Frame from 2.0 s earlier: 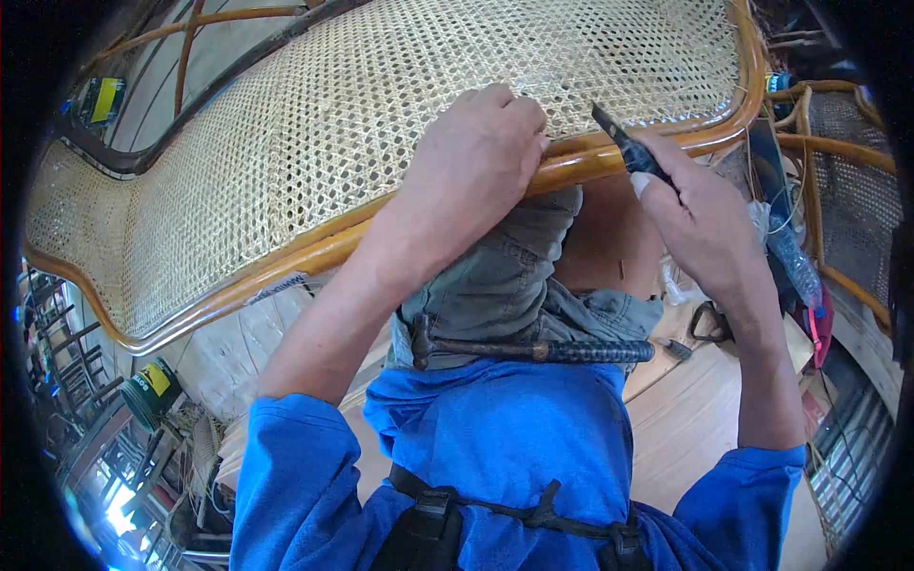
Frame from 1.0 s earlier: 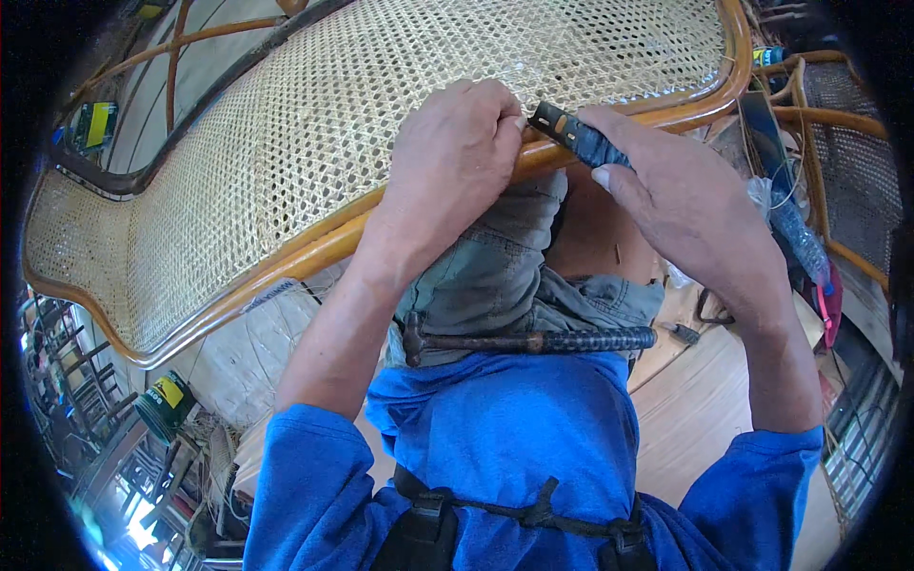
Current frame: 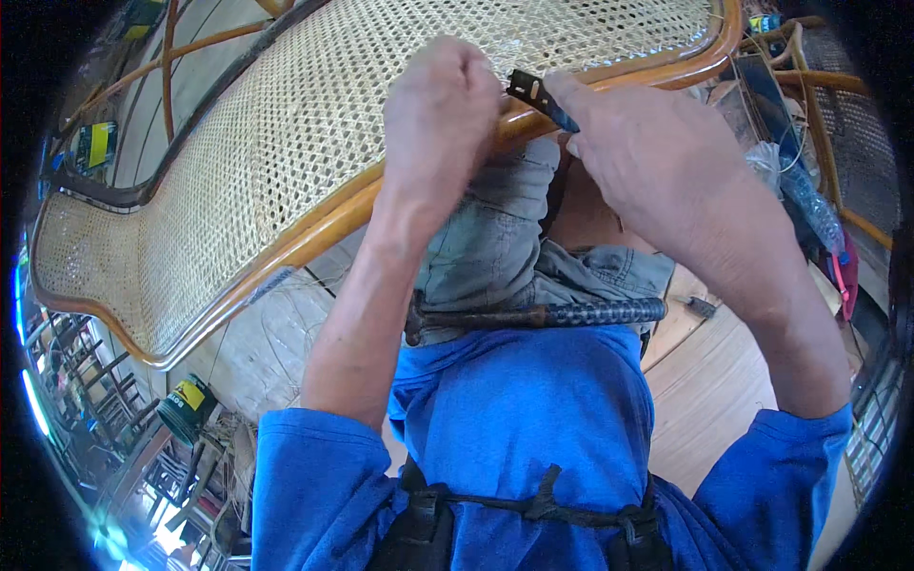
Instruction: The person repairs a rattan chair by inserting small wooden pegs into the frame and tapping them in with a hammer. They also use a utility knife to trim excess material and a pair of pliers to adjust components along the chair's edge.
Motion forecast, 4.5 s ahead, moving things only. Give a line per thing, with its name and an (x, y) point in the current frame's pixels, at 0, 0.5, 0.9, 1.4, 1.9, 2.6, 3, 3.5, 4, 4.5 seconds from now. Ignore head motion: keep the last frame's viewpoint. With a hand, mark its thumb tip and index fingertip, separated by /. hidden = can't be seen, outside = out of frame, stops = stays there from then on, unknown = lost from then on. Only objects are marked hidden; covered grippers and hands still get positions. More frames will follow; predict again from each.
black utility knife: (547, 103) (716, 218) (713, 262) (706, 305) stops
left hand: (477, 64)/(476, 73) (520, 130)/(491, 81) (504, 154)/(501, 92) (474, 206)/(441, 134) (480, 199)/(446, 141) (601, 79)/(593, 70) (620, 94)/(616, 90) (622, 94)/(618, 97) stops
right hand: (585, 145)/(574, 97) (711, 235)/(719, 222) (704, 271)/(703, 267) (688, 231)/(691, 234) (708, 257)/(705, 255) (698, 168)/(698, 152) (602, 122)/(597, 107) (583, 112)/(576, 99) (578, 112)/(574, 95) (574, 117)/(568, 98)

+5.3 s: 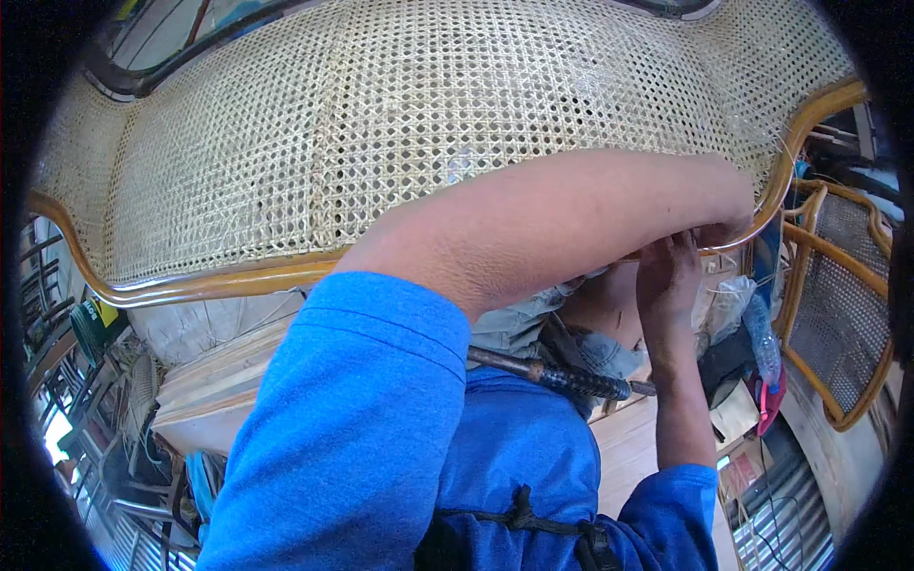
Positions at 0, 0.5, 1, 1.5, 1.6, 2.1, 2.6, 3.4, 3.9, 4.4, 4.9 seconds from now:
hammer with black wrapped handle: (536, 371) (536, 371) (629, 363) (675, 312) (678, 309) (688, 307) (588, 336) (579, 365) stops
left hand: (713, 234)/(706, 227) (692, 236)/(683, 228) (679, 230)/(678, 213) (689, 238)/(683, 223) (685, 239)/(681, 222) (688, 237)/(681, 223) (680, 237)/(673, 218) (683, 198)/(679, 186) (668, 180)/(668, 169) (665, 158)/(668, 155) (684, 273)/(683, 298)
right hand: (647, 241)/(645, 217) (603, 275)/(617, 246) (629, 391)/(629, 370) (671, 320)/(677, 320) (671, 319)/(676, 319) (668, 324)/(673, 314) (584, 364)/(598, 342) (642, 322)/(647, 320) (638, 324)/(642, 321) (646, 332)/(648, 328) (668, 340)/(673, 328)

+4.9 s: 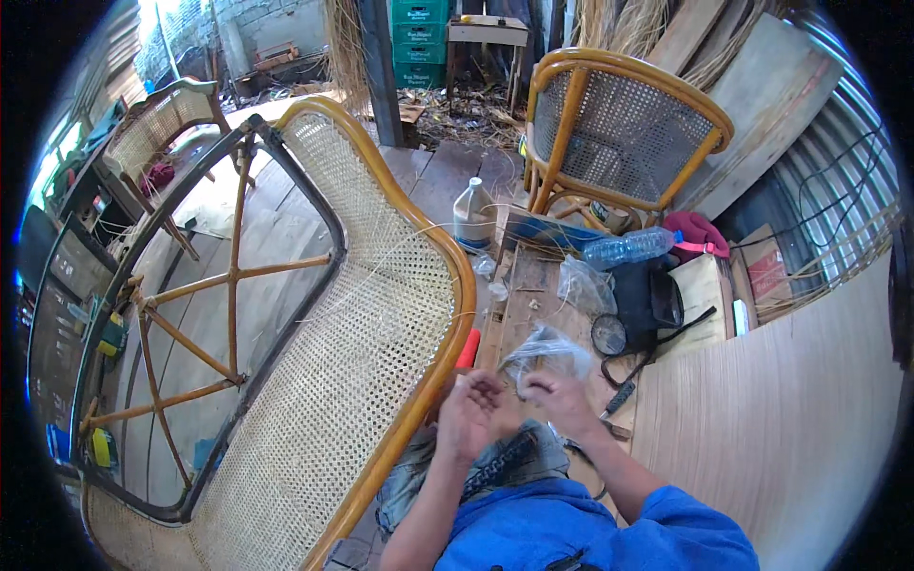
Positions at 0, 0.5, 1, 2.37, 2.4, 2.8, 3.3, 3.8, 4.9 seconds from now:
thin rattan strand: hidden hidden hidden hidden hidden (497, 393) (493, 387) (490, 388) (464, 369)
left hand: (457, 376)/(487, 376) (464, 383)/(489, 390) (474, 382)/(498, 391) (486, 393)/(493, 395) (484, 393)/(492, 394) (486, 390)/(494, 391) (485, 388)/(491, 391) (486, 388)/(492, 392) (436, 352)/(429, 354)
right hand: (525, 393)/(523, 383) (495, 405)/(493, 395) (494, 402)/(491, 394) (497, 383)/(494, 381) (498, 382)/(495, 379) (505, 375)/(502, 375) (501, 378)/(499, 381) (497, 377)/(495, 375) (468, 369)/(465, 367)

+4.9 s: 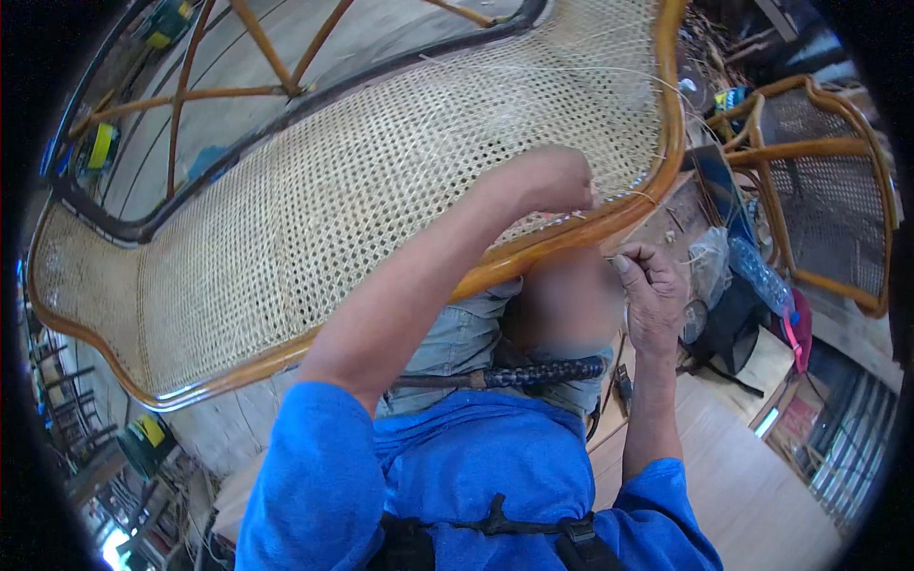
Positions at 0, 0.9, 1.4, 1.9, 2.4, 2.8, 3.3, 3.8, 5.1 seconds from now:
thin rattan strand: (606, 251) (597, 214) (628, 208) (630, 207) (630, 205) (630, 209) hidden hidden (601, 211)
left hand: (586, 206)/(570, 199) (583, 214)/(584, 205) (607, 221)/(594, 212) (612, 222)/(605, 215) (616, 223)/(606, 212) (622, 218)/(619, 209) (623, 223)/(622, 217) (624, 223)/(624, 213) (528, 227)/(525, 219)
right hand: (618, 259)/(615, 254) (554, 230)/(550, 220) (552, 240)/(540, 222) (556, 233)/(546, 219) (557, 231)/(549, 216) (562, 231)/(552, 222) (569, 228)/(557, 217) (566, 229)/(552, 219) (547, 316)/(550, 300)

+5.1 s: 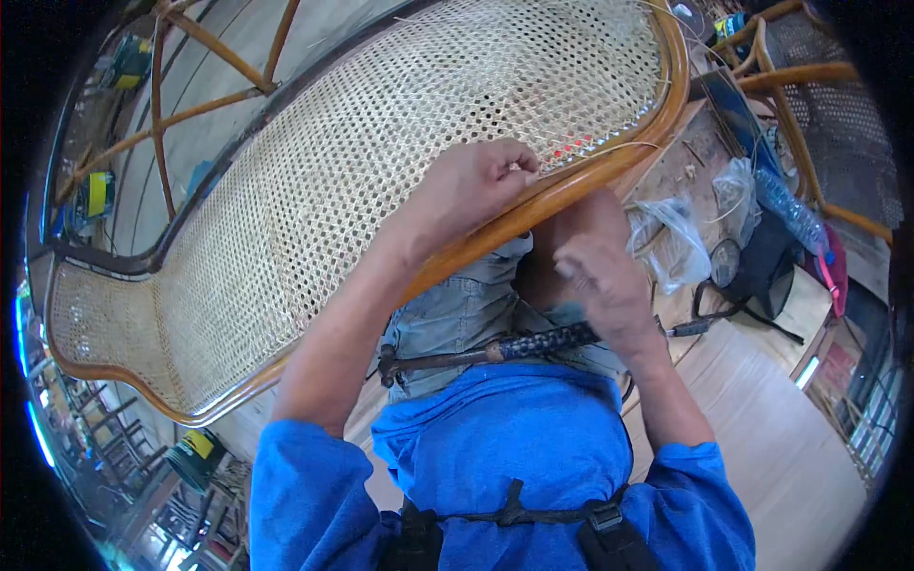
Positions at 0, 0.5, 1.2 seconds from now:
thin rattan strand: (607, 150) (564, 171) (565, 247)
left hand: (527, 178)/(524, 169) (518, 193)/(514, 186) (508, 212)/(507, 205)
right hand: (562, 274)/(563, 256) (607, 168)/(602, 154) (592, 273)/(592, 260)

